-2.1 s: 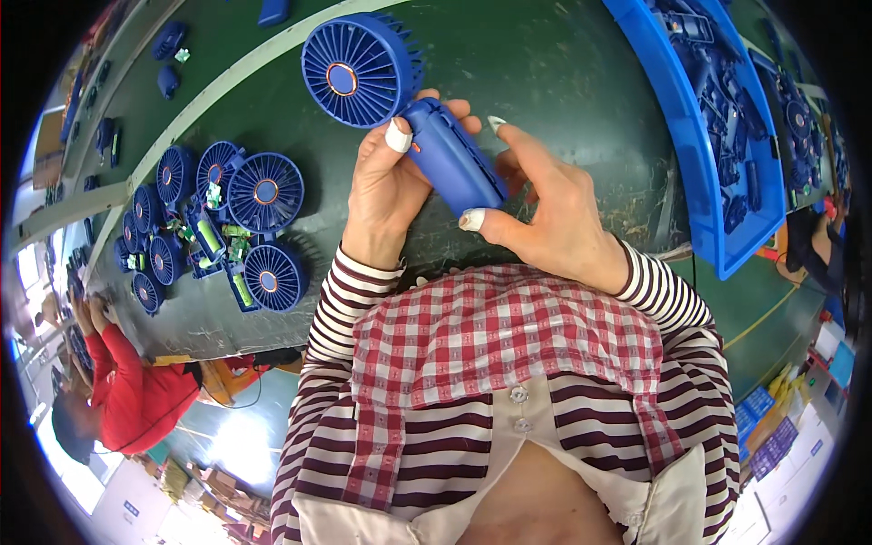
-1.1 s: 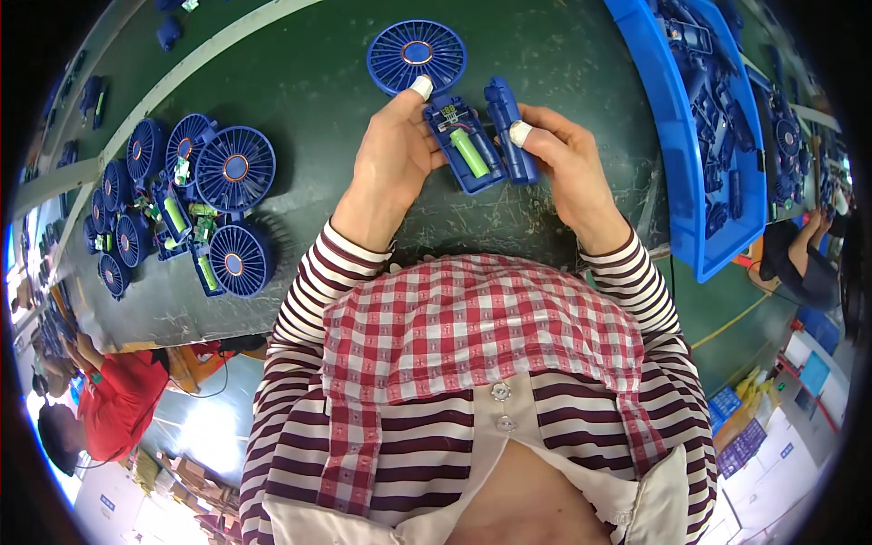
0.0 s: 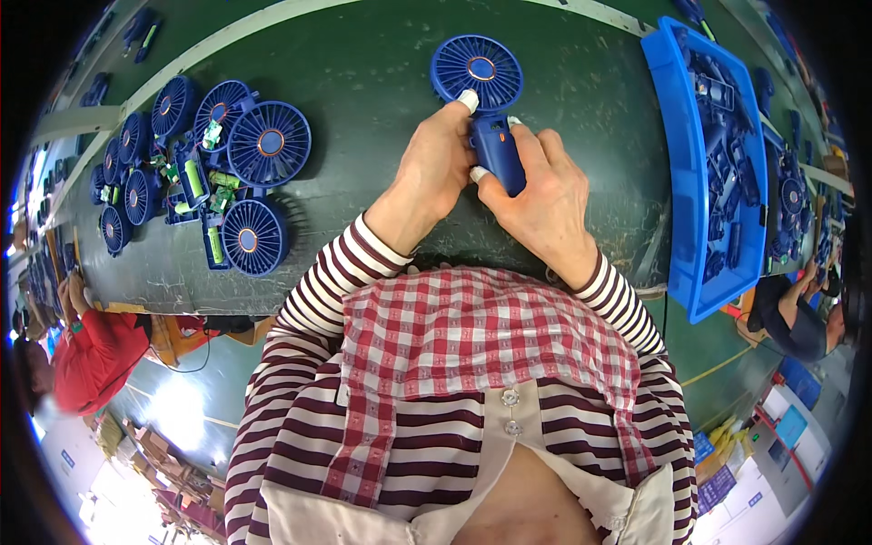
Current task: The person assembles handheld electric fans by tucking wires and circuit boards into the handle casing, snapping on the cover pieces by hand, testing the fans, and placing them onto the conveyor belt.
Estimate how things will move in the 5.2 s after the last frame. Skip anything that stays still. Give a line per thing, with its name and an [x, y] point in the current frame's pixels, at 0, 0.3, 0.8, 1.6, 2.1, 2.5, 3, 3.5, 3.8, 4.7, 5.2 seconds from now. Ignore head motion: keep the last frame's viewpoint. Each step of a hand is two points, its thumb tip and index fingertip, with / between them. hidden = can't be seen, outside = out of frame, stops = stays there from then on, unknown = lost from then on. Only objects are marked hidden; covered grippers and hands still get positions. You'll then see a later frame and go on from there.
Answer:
blue handheld fan: [484, 104] [484, 103] [470, 91] [482, 87] [488, 80] [491, 70] [487, 64] [530, 85] [508, 83] [487, 90] [502, 98]
blue handle cover: [501, 154] [501, 155] [500, 149] [512, 153] [513, 141] [515, 130] [515, 127] [536, 136] [518, 134] [506, 140] [515, 146]
left hand: [467, 95]/[497, 117] [473, 95]/[497, 115] [482, 104]/[494, 109] [503, 112]/[514, 103] [515, 122]/[518, 101] [514, 104]/[521, 91] [515, 102]/[523, 89] unknown
right hand: [492, 172]/[518, 126] [491, 173]/[514, 127] [495, 163]/[528, 122] [485, 158]/[487, 144] [496, 146]/[492, 135] [501, 133]/[494, 124] [498, 133]/[493, 121] [511, 142]/[511, 132] [503, 137]/[504, 128] [489, 147]/[490, 135] [501, 150]/[502, 139]

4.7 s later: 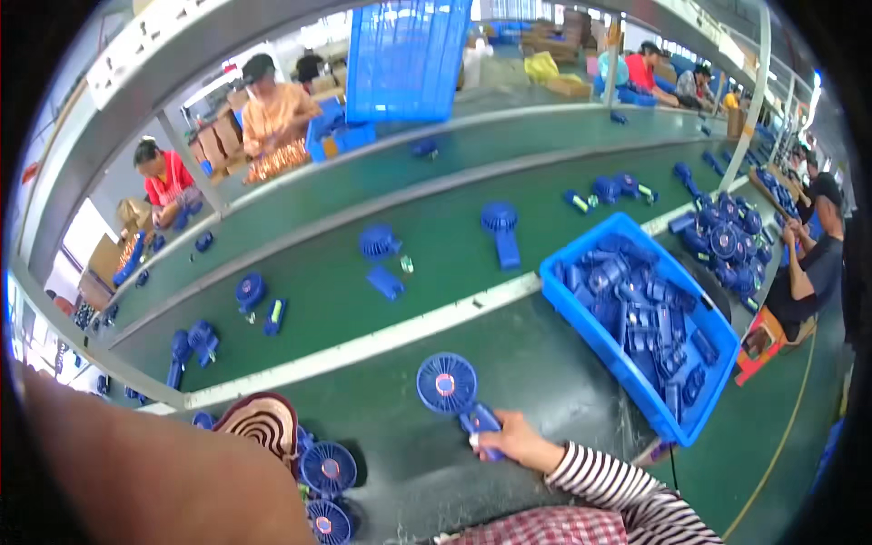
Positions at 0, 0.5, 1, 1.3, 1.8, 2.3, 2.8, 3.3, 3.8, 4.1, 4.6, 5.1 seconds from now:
blue handheld fan: [459, 403] [470, 406] [474, 400] [470, 403] [468, 403] [460, 405] [446, 401] [439, 406] [435, 409] [454, 402] [472, 391] [472, 392]
blue handle cover: [484, 431] [491, 432] [495, 428] [490, 430] [488, 429] [477, 432] [462, 425] [455, 430] [451, 432] [474, 427] [494, 419] [493, 421]
unfinished blue fan with open handle: [256, 297] [256, 297] [272, 287] [363, 279] [401, 268] [441, 262] [441, 259] [448, 251] [443, 250] [416, 264] [179, 452] [198, 490]
unfinished blue fan with open handle: [381, 256] [381, 256] [381, 256] [381, 256] [381, 256] [381, 256] [381, 256] [532, 220] [520, 216] [482, 249] [202, 444] [203, 478]
right hand: [473, 441]/[473, 431] [482, 439]/[482, 430] [485, 434]/[484, 427] [480, 441]/[479, 433] [477, 441]/[478, 433] [468, 442]/[476, 439] [455, 441]/[462, 433] [449, 447]/[460, 436] [448, 449]/[457, 439] [465, 443]/[474, 433] [486, 423]/[486, 416] [484, 427]/[481, 420]

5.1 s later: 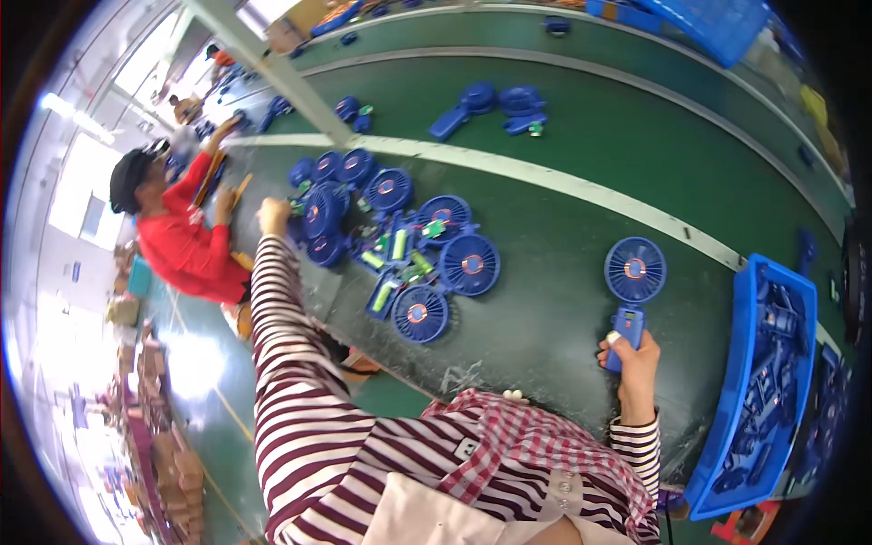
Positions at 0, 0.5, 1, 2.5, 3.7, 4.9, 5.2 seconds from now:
blue handheld fan: [631, 297] [628, 306] [623, 304] [601, 378] [597, 338] [604, 320] [598, 319]
blue handle cover: [624, 338] [621, 347] [616, 343] [572, 409] [581, 386] [609, 367] [642, 352]
unfinished blue fan with open handle: [311, 218] [326, 198] [326, 198] hidden hidden hidden hidden
unfinished blue fan with circuit board: [523, 108] [523, 108] [555, 107] [486, 202] stops
left hand: [282, 199]/[270, 203] [511, 134]/[507, 125] [546, 133]/[541, 137] [581, 407]/[590, 396] [584, 390]/[599, 354] [595, 348]/[605, 336] [583, 339]/[593, 335]
right hand: [615, 336]/[616, 327] [609, 344]/[612, 336] [606, 341]/[611, 334] [628, 318]/[627, 319] [614, 349]/[623, 342] [614, 345]/[627, 345] [630, 348]/[647, 335]

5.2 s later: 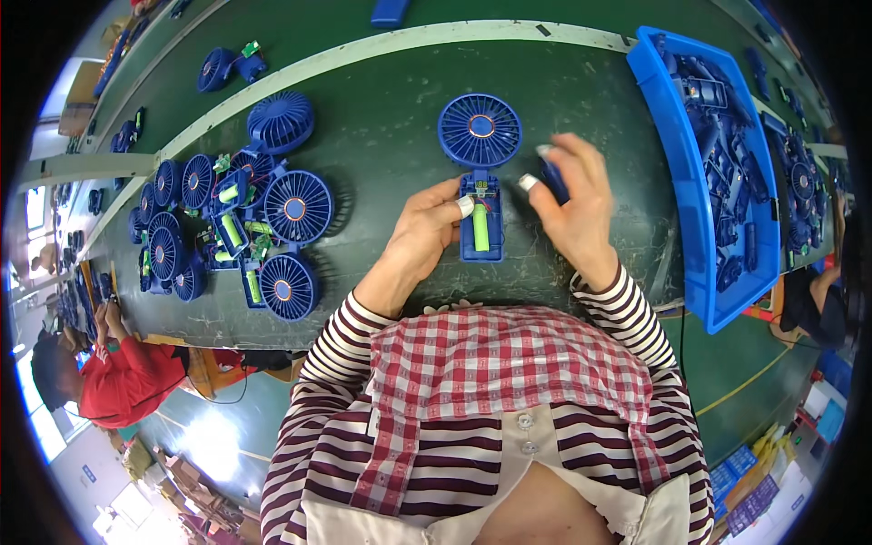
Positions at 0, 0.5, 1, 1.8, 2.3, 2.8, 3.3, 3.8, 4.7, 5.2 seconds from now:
blue handheld fan: [480, 166] [480, 172] [481, 167] [483, 169] [484, 167] [484, 168] [482, 174] [458, 162] [475, 173] [476, 175]
blue handle cover: [553, 177] [570, 181] [570, 181] [570, 181] [570, 181] [570, 181] [567, 180] [567, 182] [564, 179] [530, 213]
left hand: [473, 199]/[484, 186] [470, 198]/[485, 187] [485, 202]/[489, 183] [482, 187]/[488, 185] [484, 192]/[492, 190] [486, 192]/[493, 186] [485, 192]/[496, 190] [473, 177]/[484, 170] [483, 193]/[491, 187] [464, 173]/[488, 184]
right hand: [535, 180]/[549, 156] [510, 203]/[511, 193] [509, 199]/[507, 187] [506, 198]/[501, 187] [506, 194]/[503, 186] [515, 200]/[511, 187] [568, 208]/[585, 170] [513, 263]/[513, 215] [567, 207]/[587, 169] [531, 237]/[548, 193]

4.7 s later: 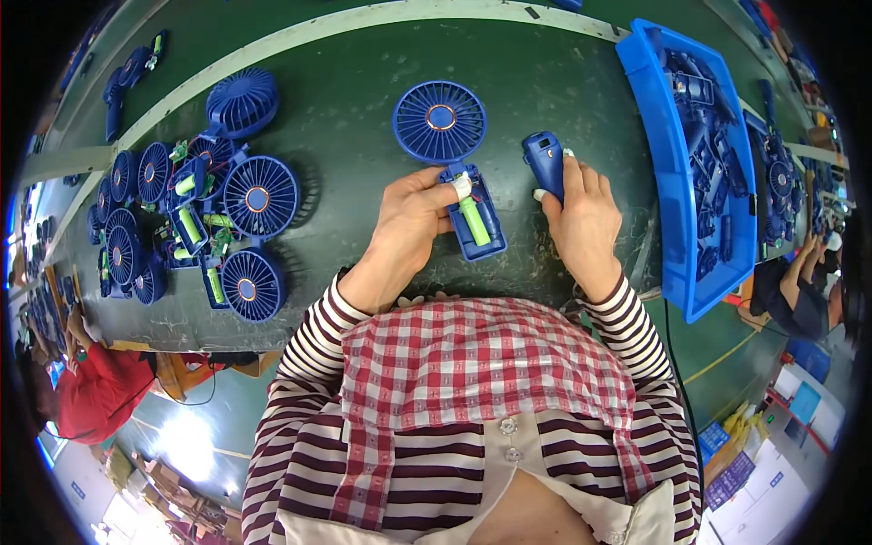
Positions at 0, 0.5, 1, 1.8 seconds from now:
blue handle cover: [546, 166] [512, 201] [483, 205] [481, 208]
left hand: [462, 179]/[469, 173] [442, 157]/[466, 170] [435, 150]/[468, 165] [475, 168]/[484, 178]
right hand: [548, 195]/[570, 157] [513, 227]/[530, 181] [486, 230]/[502, 179] [483, 232]/[498, 186]

